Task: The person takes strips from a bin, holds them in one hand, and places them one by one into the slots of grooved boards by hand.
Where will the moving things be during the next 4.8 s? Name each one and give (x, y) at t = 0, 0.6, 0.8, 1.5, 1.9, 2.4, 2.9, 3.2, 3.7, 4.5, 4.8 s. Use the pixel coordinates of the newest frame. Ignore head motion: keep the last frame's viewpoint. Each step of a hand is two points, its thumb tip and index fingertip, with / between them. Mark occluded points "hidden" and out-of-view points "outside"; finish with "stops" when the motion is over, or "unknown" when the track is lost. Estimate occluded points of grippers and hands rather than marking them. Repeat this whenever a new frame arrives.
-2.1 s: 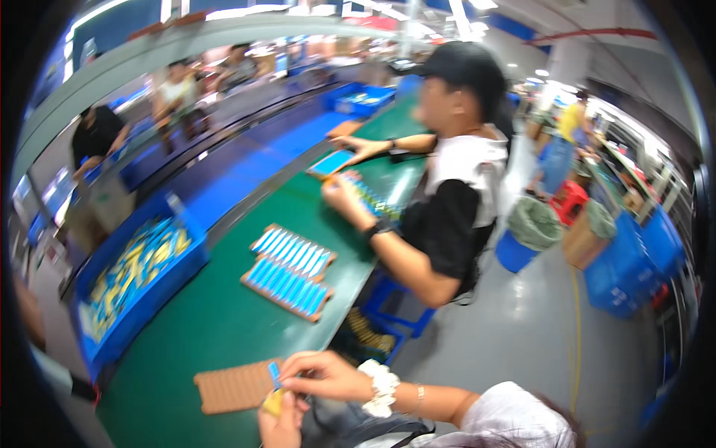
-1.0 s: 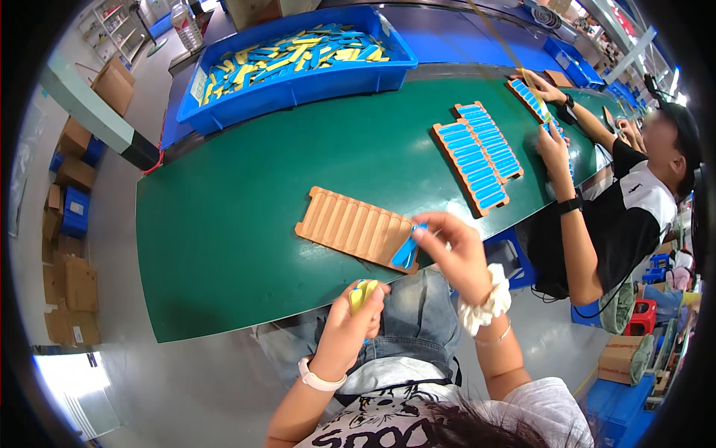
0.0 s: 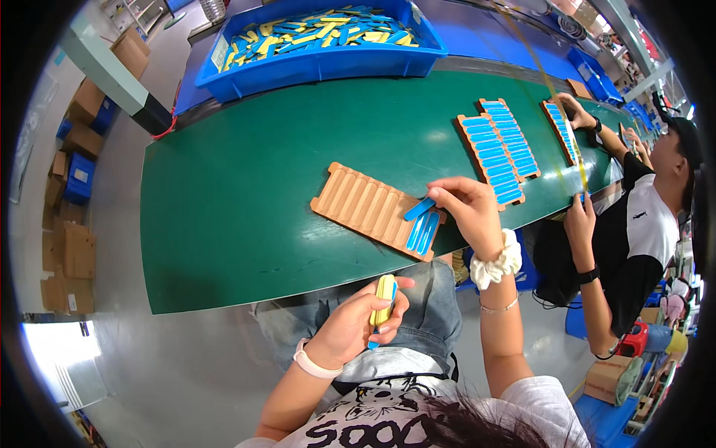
bunch of blue and yellow strips: (383, 305) (377, 282) (378, 280) (358, 282) (366, 280) (356, 242) (297, 236) (309, 247) (304, 247) (302, 257) (292, 256)
blue and yellow strip: (421, 208) (407, 224) (407, 224) hidden hidden hidden hidden hidden hidden hidden hidden
blue and yellow strip: hidden hidden (388, 279) (372, 207) (371, 208) (364, 197) (366, 196) (355, 204) stops
blue and yellow strip: hidden hidden hidden (368, 231) (366, 223) (367, 224) (382, 213) (382, 213) (378, 242) (378, 208) (378, 208)
blue and yellow strip: hidden hidden hidden hidden hidden hidden hidden hidden hidden (329, 233) (362, 221)
left hand: (386, 297)/(412, 286) (384, 280)/(403, 285) (379, 271)/(401, 283) (349, 251)/(379, 255) (356, 237)/(377, 237) (381, 251)/(363, 227) (315, 222)/(315, 230) (324, 230)/(319, 235) (318, 228)/(314, 236) (322, 239)/(318, 250) (319, 241)/(316, 250)
right hand: (431, 191)/(429, 189) (414, 230)/(416, 217) (393, 275)/(388, 266) (399, 242)/(401, 229) (392, 204)/(381, 189) (388, 193)/(382, 188) (378, 184)/(380, 172) (371, 201)/(376, 175) (391, 245)/(378, 227) (355, 233)/(357, 203) (364, 208)/(347, 222)

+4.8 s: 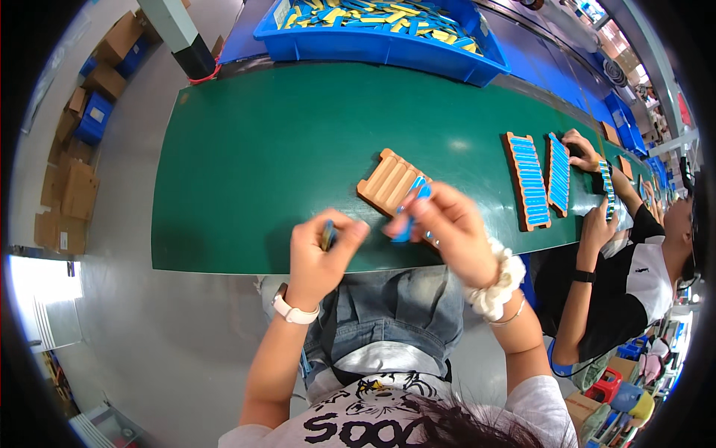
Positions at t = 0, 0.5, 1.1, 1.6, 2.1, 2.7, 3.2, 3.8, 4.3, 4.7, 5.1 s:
bunch of blue and yellow strips: (328, 235) (314, 210) (316, 218) (316, 218) (313, 226) (314, 216) (320, 211) (318, 220) (317, 215) (313, 217) (315, 228)
blue and yellow strip: (412, 213) (458, 185) (437, 216) (437, 217) hidden hidden hidden hidden hidden hidden hidden
blue and yellow strip: hidden (334, 195) (346, 200) (349, 200) (366, 204) (405, 190) (401, 185) (401, 185) hidden hidden hidden
blue and yellow strip: hidden hidden hidden hidden hidden hidden hidden (408, 175) (387, 186) (388, 176) (388, 176)
blue and yellow strip: hidden hidden hidden hidden hidden hidden hidden hidden hidden (313, 201) (407, 160)
left hand: (360, 224)/(354, 233) (330, 202)/(334, 182) (338, 210)/(344, 205) (338, 208)/(342, 208) (338, 214)/(332, 226) (330, 203)/(326, 169) (319, 200)/(341, 181) (305, 191)/(352, 193) (310, 194)/(328, 192) (304, 194)/(326, 183) (300, 191)/(315, 188)
right hand: (419, 200)/(396, 211) (440, 195)/(453, 187) (455, 211)/(453, 185) (452, 216)/(453, 199) (365, 214)/(348, 206) (405, 190)/(419, 170) (334, 230)/(337, 214) (412, 161)/(420, 160) (383, 185)/(394, 156) (333, 223)/(332, 212) (402, 159)/(407, 158)

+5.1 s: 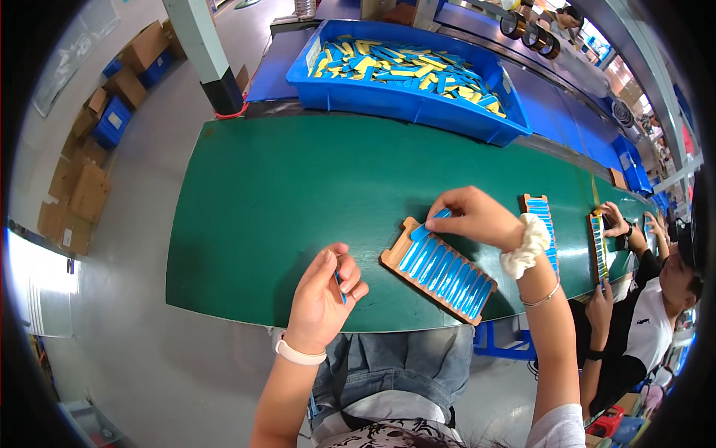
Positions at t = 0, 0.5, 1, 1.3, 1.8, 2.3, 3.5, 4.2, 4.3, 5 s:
grooved wooden board: (440, 272) (440, 272) (436, 265) (484, 242) (542, 228) stops
bunch of blue and yellow strips: (340, 288) (334, 283) (326, 280) (315, 277) (311, 255) hidden hidden hidden hidden hidden
blue and yellow strip: (430, 225) (402, 245) (403, 244) hidden hidden hidden hidden hidden hidden hidden
left hand: (328, 251)/(343, 249) (326, 253)/(343, 254) (320, 250)/(339, 255) (310, 252)/(327, 259) (327, 238)/(324, 258) (453, 106)/(454, 74) (464, 112)/(433, 71) (432, 104)/(424, 83) (430, 104)/(423, 84) (427, 68)/(439, 61)
right hand: (425, 224)/(428, 221) (400, 251)/(415, 223) (435, 300)/(468, 236) (466, 269)/(512, 225) (519, 235)/(556, 216) (419, 195)/(425, 174) (417, 198)/(420, 193) (415, 200)/(416, 200) (416, 202)/(418, 202) (435, 203)/(435, 200)

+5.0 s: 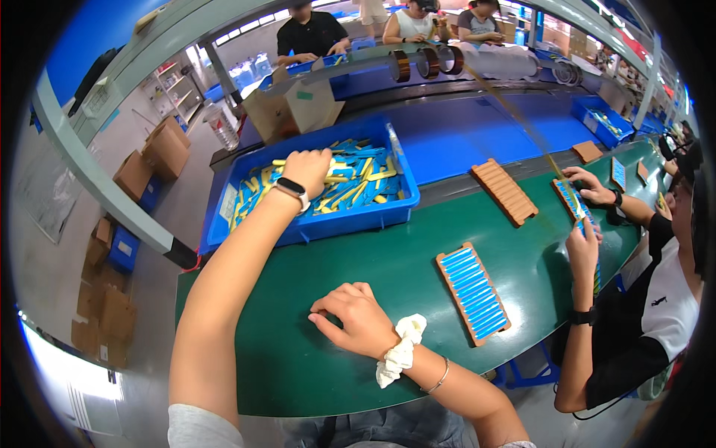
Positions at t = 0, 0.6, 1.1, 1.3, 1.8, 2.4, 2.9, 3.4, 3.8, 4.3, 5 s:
grooved wooden board: (505, 192) (493, 183) (383, 343) (344, 366) (334, 374) stops
bunch of blue and yellow strips: (327, 170) (270, 155) (258, 333) (267, 372) (291, 385) (285, 380) (283, 384) stops
blue and yellow strip: hidden hidden hidden hidden (286, 430) (360, 381) (365, 395) (345, 409) stops
left hand: (313, 174)/(321, 161) (290, 163)/(283, 163) (238, 293)/(243, 295) (247, 339)/(252, 340) (276, 356)/(282, 358) (268, 353)/(274, 353) (266, 359)/(272, 356) (274, 366)/(278, 356) (272, 369)/(277, 357) (274, 367)/(275, 357) (274, 376)/(278, 365)
right hand: (318, 318)/(321, 315) (497, 203)/(514, 186) (409, 372)/(417, 328) (365, 394)/(363, 362) (342, 426)/(328, 425) (409, 354)/(411, 347) (407, 366)/(409, 351) (406, 375)/(408, 361) (368, 400)/(373, 388) (363, 426)/(354, 425) (325, 413)/(325, 410)

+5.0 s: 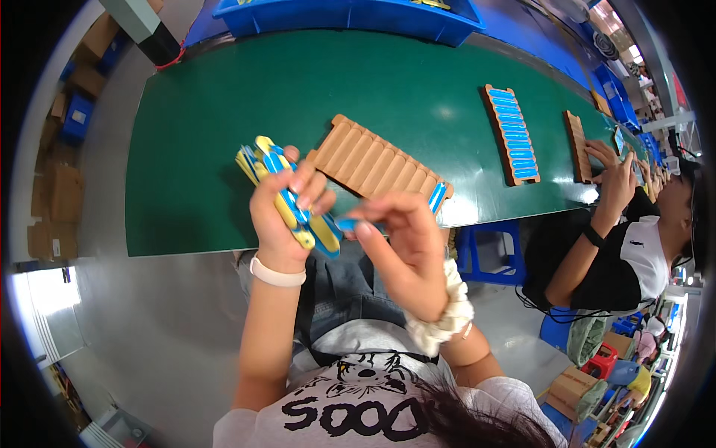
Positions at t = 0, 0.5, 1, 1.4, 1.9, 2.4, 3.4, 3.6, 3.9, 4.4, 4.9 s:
bunch of blue and yellow strips: (289, 195) (307, 205) (303, 210) (301, 210) (298, 206) (291, 204) (291, 199) (290, 200) (302, 198) (304, 196) (308, 194)
blue and yellow strip: (354, 225) (498, 136) (472, 157) (444, 187) (403, 212) stops
blue and yellow strip: hidden hidden hidden hidden hidden (326, 176) (390, 206) stops
blue and yellow strip: hidden hidden hidden hidden hidden hidden hidden (307, 198) (358, 179) (358, 183) (420, 179)
blue and yellow strip: hidden hidden hidden hidden hidden hidden hidden hidden hidden (356, 166) (371, 180)
left hand: (287, 172)/(291, 159) (339, 215)/(335, 186) (328, 213)/(328, 187) (323, 212)/(325, 185) (314, 194)/(317, 177) (304, 176)/(304, 176) (301, 172)/(298, 174) (310, 177)/(305, 169) (334, 180)/(316, 166) (325, 171)/(315, 164) (339, 175)/(321, 162)
right hand: (366, 231)/(372, 222) (489, 151)/(485, 123) (487, 163)/(489, 154) (451, 182)/(448, 179) (384, 221)/(402, 196) (347, 196)/(343, 193) (370, 212)/(388, 197) (334, 218)/(341, 207) (397, 165)/(391, 167) (398, 167)/(395, 174) (440, 160)/(442, 166)

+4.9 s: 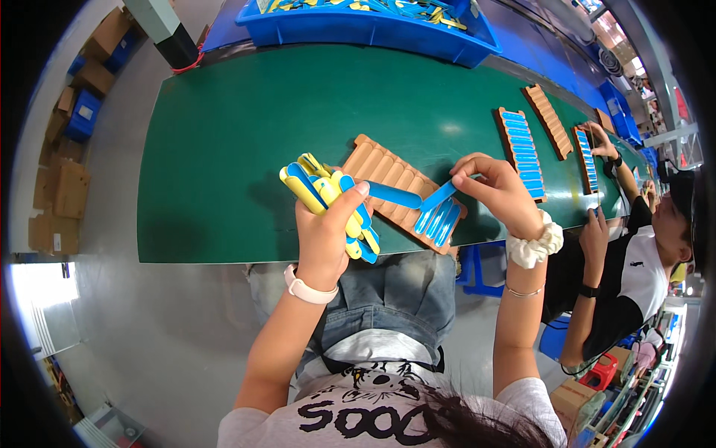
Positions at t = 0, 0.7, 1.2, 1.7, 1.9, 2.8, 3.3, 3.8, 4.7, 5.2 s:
blue and yellow strip: (440, 195) (406, 214) (406, 214) (406, 214) (406, 214) (406, 214) (406, 214) (406, 214) hidden hidden
blue and yellow strip: (393, 195) (387, 188) (423, 178) hidden hidden (402, 204) (402, 204) (402, 204) hidden hidden
blue and yellow strip: hidden hidden hidden (347, 201) (355, 190) (394, 196) (394, 196) (394, 196) hidden hidden
blue and yellow strip: hidden hidden hidden hidden hidden hidden (344, 163) (388, 154) (368, 197) (364, 179)
left hand: (363, 188)/(344, 175) (360, 187)/(339, 175) (354, 183)/(338, 172) (343, 178)/(335, 171) (337, 174)/(335, 170) (348, 181)/(340, 177) (379, 198)/(371, 191) (358, 184)/(351, 168) (360, 191)/(348, 176) (360, 184)/(340, 173)
right hand: (455, 177)/(456, 183) (412, 189)/(407, 179) (417, 188)/(431, 175) (365, 221)/(375, 203) (378, 198)/(381, 193) (408, 166)/(410, 149) (347, 147)/(350, 155) (403, 123)/(395, 131) (382, 177)/(375, 159) (373, 180)/(368, 172)

